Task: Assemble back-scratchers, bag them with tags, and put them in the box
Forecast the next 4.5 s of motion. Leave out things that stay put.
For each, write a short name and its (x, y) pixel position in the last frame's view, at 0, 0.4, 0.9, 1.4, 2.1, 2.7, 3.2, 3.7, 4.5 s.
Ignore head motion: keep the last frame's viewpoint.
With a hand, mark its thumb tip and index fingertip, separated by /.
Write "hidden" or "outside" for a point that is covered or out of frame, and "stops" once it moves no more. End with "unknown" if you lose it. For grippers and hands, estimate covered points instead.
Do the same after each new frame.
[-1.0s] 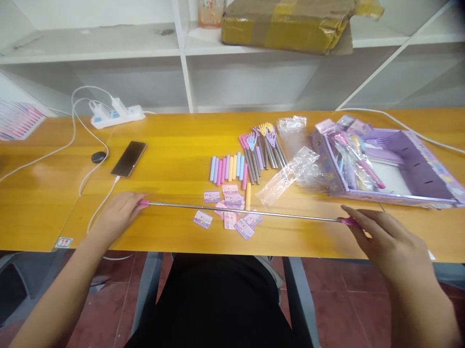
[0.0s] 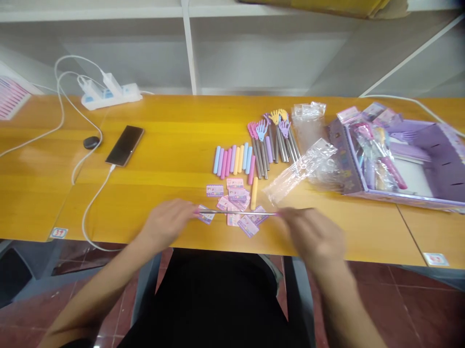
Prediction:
pink telescopic back-scratcher: (236, 213) (232, 216) (232, 219) (259, 205) (258, 208) (263, 207) (237, 203) (235, 207) (246, 207)
left hand: (182, 214)/(187, 210) (216, 219)/(221, 214) (219, 218)/(218, 217) (148, 197)/(144, 195) (145, 201)/(153, 195) (160, 206)/(168, 202) (219, 205)/(222, 202) (212, 207)/(219, 204) (140, 205)/(140, 204)
right hand: (302, 218)/(294, 217) (256, 220)/(247, 221) (252, 222)/(249, 225) (372, 208)/(378, 215) (368, 218)/(375, 218) (359, 209)/(366, 213) (258, 203)/(252, 204) (252, 207)/(250, 208) (348, 213)/(354, 217)

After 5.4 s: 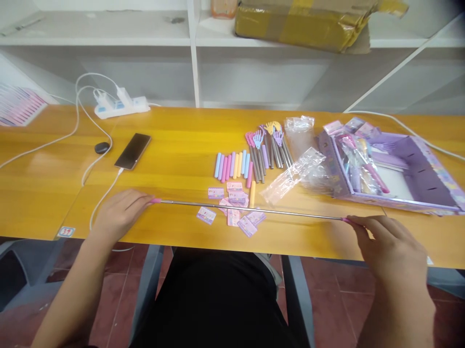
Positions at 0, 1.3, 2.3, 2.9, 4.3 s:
pink telescopic back-scratcher: (248, 210) (225, 164) (254, 158) (268, 147) (222, 174)
clear plastic bag: (293, 176) hidden (219, 143) (176, 121) (174, 139)
left hand: (150, 204)/(154, 202) (215, 176)/(215, 173) (223, 184)/(220, 189) (204, 163)/(205, 167) (202, 159)/(201, 162)

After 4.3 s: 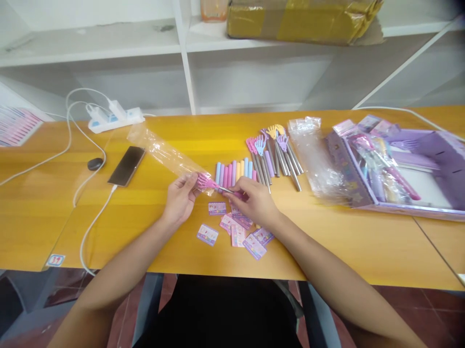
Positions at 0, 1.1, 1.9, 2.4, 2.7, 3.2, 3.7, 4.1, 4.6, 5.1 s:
pink telescopic back-scratcher: (222, 189) (199, 179) (201, 165) (199, 169) (197, 170) (196, 170) (202, 168) (209, 165) (209, 171) (199, 215)
clear plastic bag: (167, 155) (168, 160) (199, 162) (197, 166) (194, 166) (193, 167) (197, 162) (205, 157) (206, 164) (200, 212)
left hand: (198, 175)/(198, 177) (185, 168)/(188, 171) (219, 192)/(214, 182) (213, 186)/(210, 184) (212, 185)/(208, 183) (213, 186)/(207, 184) (219, 193)/(216, 190) (224, 202)/(220, 190) (222, 197)/(219, 195) (199, 179)/(198, 185)
right hand: (227, 193)/(235, 198) (230, 205)/(229, 196) (219, 212)/(220, 186) (221, 210)/(225, 201) (222, 206)/(226, 197) (221, 211)/(228, 205) (223, 204)/(223, 202) (222, 197)/(228, 193) (224, 200)/(228, 200) (232, 191)/(237, 201)

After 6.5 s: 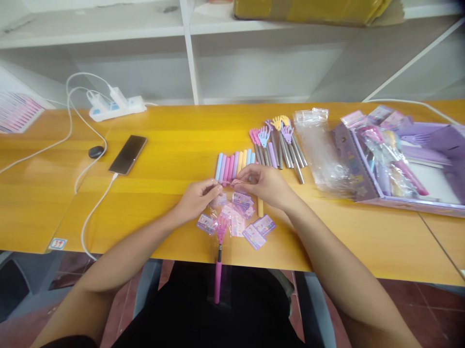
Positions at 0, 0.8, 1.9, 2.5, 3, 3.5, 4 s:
pink paper tag: (231, 183) (231, 180) (225, 194) (230, 196) (230, 198) (230, 201) (230, 203)
left hand: (223, 187)/(219, 197) (221, 185)/(218, 197) (227, 201)/(225, 198) (226, 200)/(227, 190) (225, 200)/(226, 194) (224, 201)/(226, 198) (225, 194)/(226, 192)
right hand: (231, 185)/(238, 181) (235, 178)/(234, 182) (229, 190)/(226, 189) (236, 178)/(231, 191) (236, 178)/(230, 191) (235, 179)/(231, 193) (226, 195)/(226, 192)

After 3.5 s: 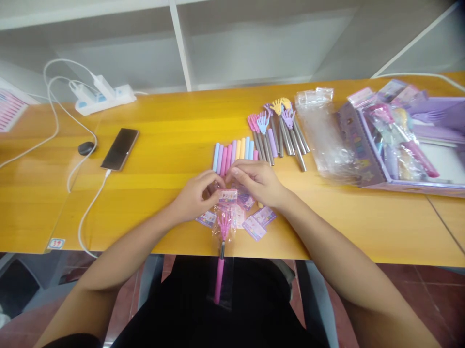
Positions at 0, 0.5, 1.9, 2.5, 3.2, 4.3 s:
pink telescopic back-scratcher: (222, 255) (222, 256) (218, 245) (210, 188) (388, 98) (388, 138)
clear plastic bag: (222, 246) (223, 247) (219, 237) (204, 181) (386, 89) (388, 127)
pink paper tag: (227, 194) (227, 196) (223, 189) (171, 135) (382, 36) (394, 79)
left hand: (222, 194)/(224, 190) (222, 186)/(223, 185) (224, 209)/(226, 177) (163, 146)/(168, 150) (183, 158)/(189, 162) (209, 173)/(215, 164)
right hand: (231, 170)/(229, 185) (223, 187)/(223, 184) (229, 209)/(219, 197) (221, 214)/(222, 208) (380, 138)/(405, 111) (282, 147)/(278, 146)

